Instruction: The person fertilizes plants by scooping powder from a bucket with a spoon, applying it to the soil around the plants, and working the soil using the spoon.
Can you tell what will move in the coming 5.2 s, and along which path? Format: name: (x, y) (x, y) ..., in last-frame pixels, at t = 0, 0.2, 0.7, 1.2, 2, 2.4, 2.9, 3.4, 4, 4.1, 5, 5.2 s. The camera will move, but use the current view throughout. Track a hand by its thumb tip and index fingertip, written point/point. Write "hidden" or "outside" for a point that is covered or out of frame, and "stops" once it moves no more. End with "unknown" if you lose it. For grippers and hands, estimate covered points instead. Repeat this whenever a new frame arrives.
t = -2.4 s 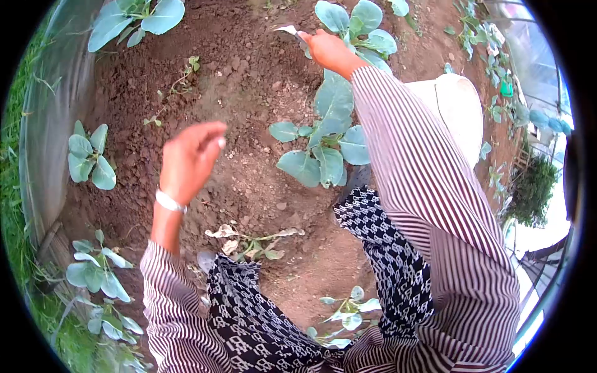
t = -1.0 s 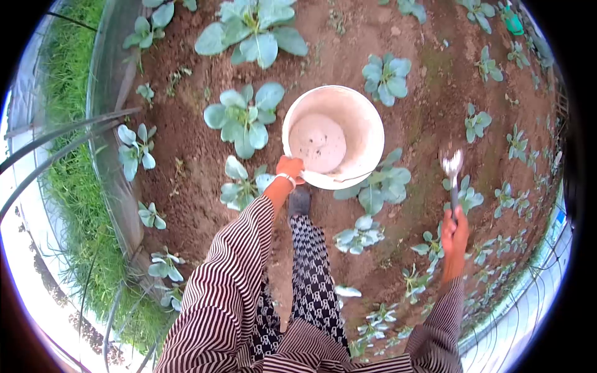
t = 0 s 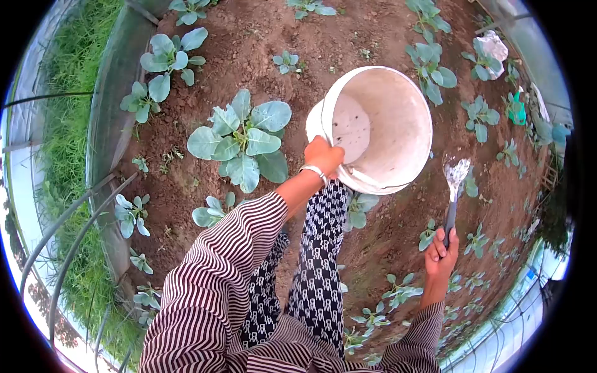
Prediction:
white plastic bucket: (371, 131) (386, 85) (365, 72) stops
metal spoon with gray handle: (453, 198) (451, 123) (326, 53) (227, 113) (223, 130) (218, 137) (200, 163) (197, 172) (199, 168) (199, 170) (226, 154) (215, 159)
small green weed: (299, 68) (299, 68) (299, 68) (301, 65) (297, 81) hidden hidden hidden hidden hidden hidden hidden
left hand: (333, 153)/(328, 147) (360, 104)/(352, 102) (315, 66)/(332, 71) (236, 119)/(235, 116) (232, 134)/(230, 131) (226, 141)/(225, 138) (203, 161)/(207, 159) (200, 169)/(202, 167) (201, 165)/(204, 165) (202, 166)/(204, 166) (229, 156)/(233, 151) (217, 158)/(219, 153)
right hand: (454, 231)/(447, 222) (459, 152)/(448, 142) (334, 69)/(328, 69) (303, 64)/(302, 58) (304, 80)/(305, 82) (316, 88)/(315, 84) (232, 124)/(232, 120) (254, 122)/(258, 117) (242, 122)/(242, 118) (243, 118)/(243, 118) (235, 163)/(240, 161) (237, 127)/(237, 124)

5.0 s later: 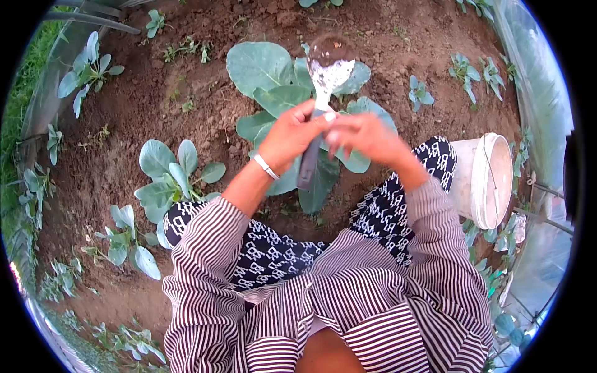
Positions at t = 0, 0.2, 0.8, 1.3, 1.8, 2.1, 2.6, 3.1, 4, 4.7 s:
metal spoon with gray handle: (321, 107) (286, 95) (277, 90) (270, 85) (336, 78) (506, 119) (472, 175) (455, 175) (459, 163) (459, 161)
left hand: (329, 116)/(336, 114) (295, 96)/(299, 94) (285, 87)/(288, 86) (278, 82)/(283, 81) (329, 85)/(335, 83) (294, 84)/(306, 83) (265, 114)/(268, 107) (256, 112)/(257, 108) (280, 81)/(282, 78) (274, 75)/(279, 73)
right hand: (330, 138)/(328, 142) (351, 92)/(349, 89) (302, 99)/(309, 100) (339, 62)/(339, 56) (335, 108)/(325, 108) (502, 137)/(494, 139) (471, 176)/(472, 181) (451, 182)/(452, 188) (465, 172)/(463, 173) (463, 173)/(460, 174)

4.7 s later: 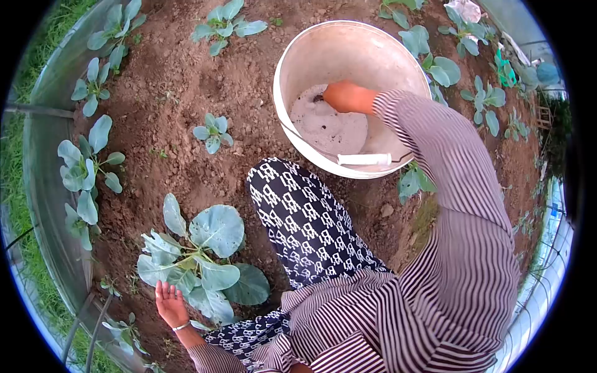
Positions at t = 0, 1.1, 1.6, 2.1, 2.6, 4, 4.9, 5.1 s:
metal spoon with gray handle: (320, 98) (342, 103) (333, 104) (369, 83) (376, 49) (234, 91) (219, 155) (271, 148)
left hand: (155, 295)/(157, 281) (160, 300)/(161, 286) (165, 297)/(166, 284) (157, 288)/(155, 275) (218, 217)/(204, 200) (242, 275)/(229, 264) (237, 275)/(225, 265) (237, 274)/(225, 264)
right hand: (338, 100)/(338, 101) (350, 100)/(353, 101) (335, 102)/(341, 108) (396, 87)/(400, 96) (423, 64)/(398, 65) (236, 93)/(239, 95) (242, 165)/(229, 150) (290, 169)/(283, 150)

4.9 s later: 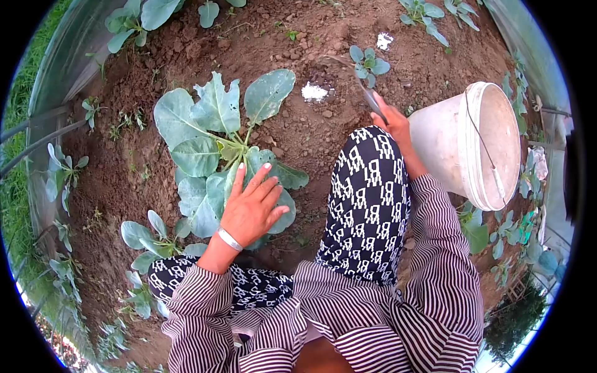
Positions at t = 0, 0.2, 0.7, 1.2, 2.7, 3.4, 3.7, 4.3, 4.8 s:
metal spoon with gray handle: (363, 89) (397, 127) (357, 129) (360, 35) (516, 104) (444, 133) (477, 143) (529, 153) (309, 15)
right hand: (373, 117)/(377, 94) (395, 157)/(405, 139) (337, 144)/(350, 125) (371, 66)/(371, 40) (523, 139)/(515, 122) (447, 125)/(450, 130) (483, 149)/(481, 155) (536, 194)/(529, 187) (401, 87)/(361, 50)

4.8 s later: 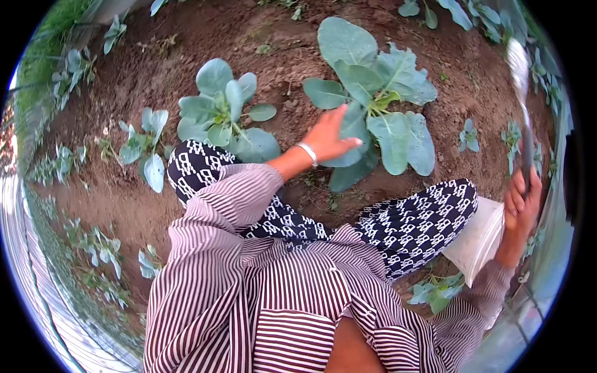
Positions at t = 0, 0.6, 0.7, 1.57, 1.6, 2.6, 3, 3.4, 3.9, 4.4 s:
metal spoon with gray handle: (526, 126) (311, 120) (318, 124) (321, 142) (318, 138) (401, 37) (429, 38) (441, 36) (398, 20) (373, 4)
left hand: (357, 143)/(341, 106) (339, 204)/(360, 173) (337, 209)/(361, 175) (337, 213)/(361, 194) (338, 213)/(361, 194) (382, 210)/(355, 200) (370, 7)/outside (420, 19)/outside (383, 9)/outside outside
right hand: (532, 169)/(524, 148) (324, 138)/(325, 130) (333, 142)/(330, 122) (353, 155)/(333, 138) (350, 152)/(330, 134) (409, 56)/(396, 55) (431, 52)/(421, 54) (449, 57)/(438, 50) (409, 36)/(400, 36) (381, 12)/(379, 17)

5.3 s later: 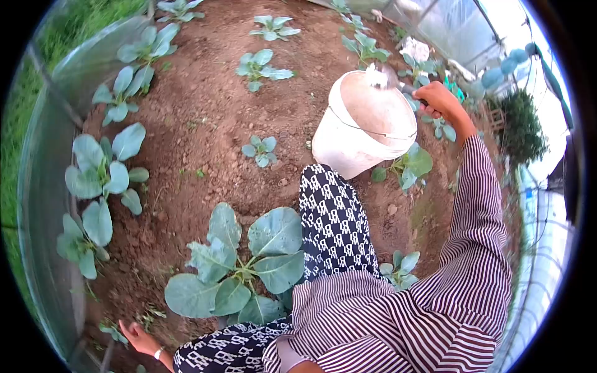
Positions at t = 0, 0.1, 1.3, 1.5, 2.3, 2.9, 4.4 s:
metal spoon with gray handle: (403, 88) (387, 115) (389, 105) (401, 101) (158, 226) (110, 267) (137, 344)
left hand: (134, 324)/(120, 320) (127, 321)/(114, 315) (101, 287)/(86, 268) (111, 292)/(109, 290) (200, 305)/(204, 309) (197, 306)/(200, 309) (197, 309)/(199, 312)
right hand: (415, 91)/(421, 104) (398, 111)/(406, 118) (399, 110)/(395, 116) (412, 107)/(407, 112) (170, 226)/(172, 227) (116, 268)/(120, 265) (134, 334)/(142, 342)

